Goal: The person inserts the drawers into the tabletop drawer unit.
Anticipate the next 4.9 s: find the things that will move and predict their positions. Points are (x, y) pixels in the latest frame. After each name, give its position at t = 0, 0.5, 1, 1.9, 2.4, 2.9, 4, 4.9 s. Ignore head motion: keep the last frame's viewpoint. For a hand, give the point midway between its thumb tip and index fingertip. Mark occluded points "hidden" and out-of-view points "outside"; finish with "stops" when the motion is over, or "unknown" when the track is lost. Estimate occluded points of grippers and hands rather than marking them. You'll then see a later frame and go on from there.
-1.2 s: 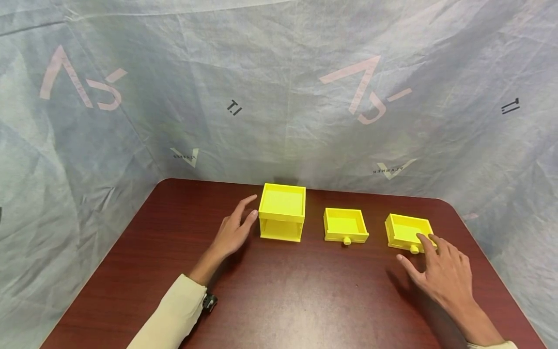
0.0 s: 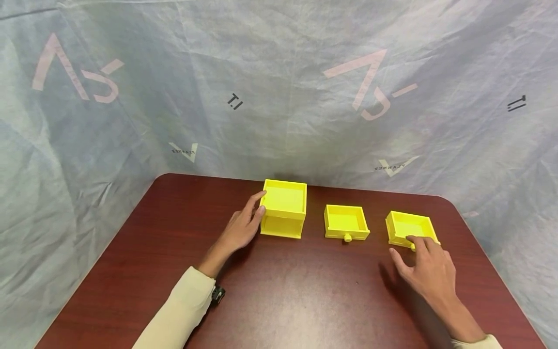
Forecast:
right hand: (402, 247) (383, 247) (376, 244) (362, 245) (359, 244) (354, 241) (348, 239) (346, 237)

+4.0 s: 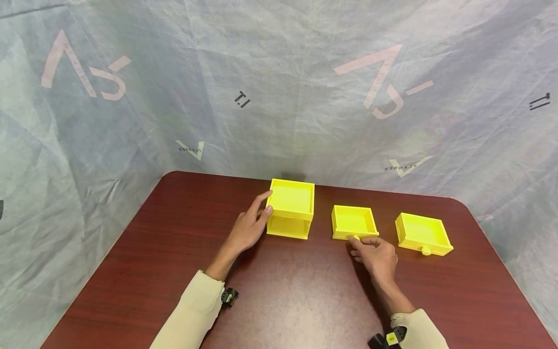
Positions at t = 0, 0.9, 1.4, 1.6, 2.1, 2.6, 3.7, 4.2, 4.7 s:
small yellow drawer with knob: (355, 222) (355, 223) (356, 224) (356, 225) (352, 230) (345, 237) (335, 244) (331, 246) (331, 248)
right hand: (356, 241) (354, 239) (355, 241) (355, 242) (350, 249) (343, 255) (333, 264) (329, 267) (329, 269)

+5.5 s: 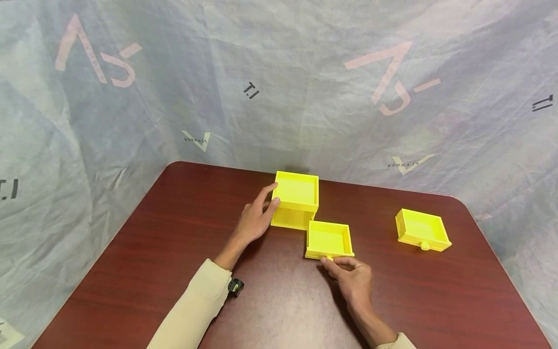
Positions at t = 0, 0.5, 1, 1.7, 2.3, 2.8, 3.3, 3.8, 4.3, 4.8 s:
small yellow drawer with knob: (330, 240) (323, 240) (316, 238) (311, 238) (304, 237) (298, 237) (294, 235) stops
right hand: (326, 261) (321, 259) (315, 260) (309, 259) (301, 257) (294, 257) (292, 256) (290, 255) stops

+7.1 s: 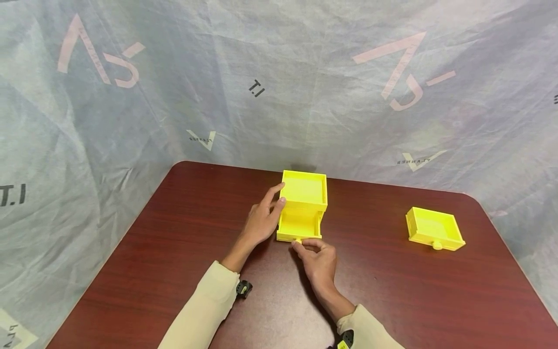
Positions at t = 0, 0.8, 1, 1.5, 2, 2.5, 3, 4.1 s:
right hand: (296, 243) (297, 238) (296, 237) (297, 234) (297, 231) (297, 228) (298, 229) (314, 232)

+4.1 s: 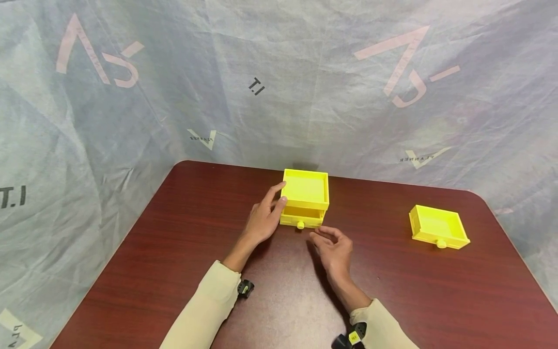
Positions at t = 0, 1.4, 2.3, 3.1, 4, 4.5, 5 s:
right hand: (315, 231) (368, 232) (394, 232) (420, 232) (444, 240) stops

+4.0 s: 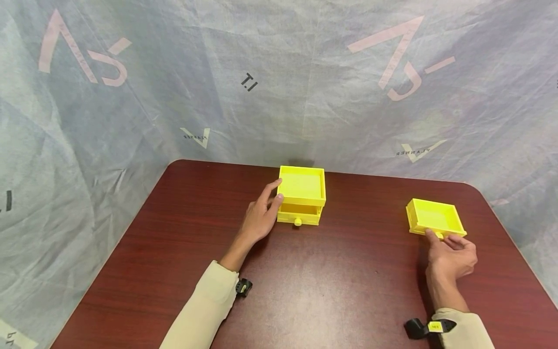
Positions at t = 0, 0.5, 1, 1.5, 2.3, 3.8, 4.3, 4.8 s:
small yellow drawer with knob: (436, 218) (435, 218) (436, 218) (437, 220) (437, 221) (407, 216) (398, 216) (392, 215)
right hand: (441, 234) (440, 234) (439, 235) (437, 232) (436, 232) (407, 230) (398, 230) (392, 230)

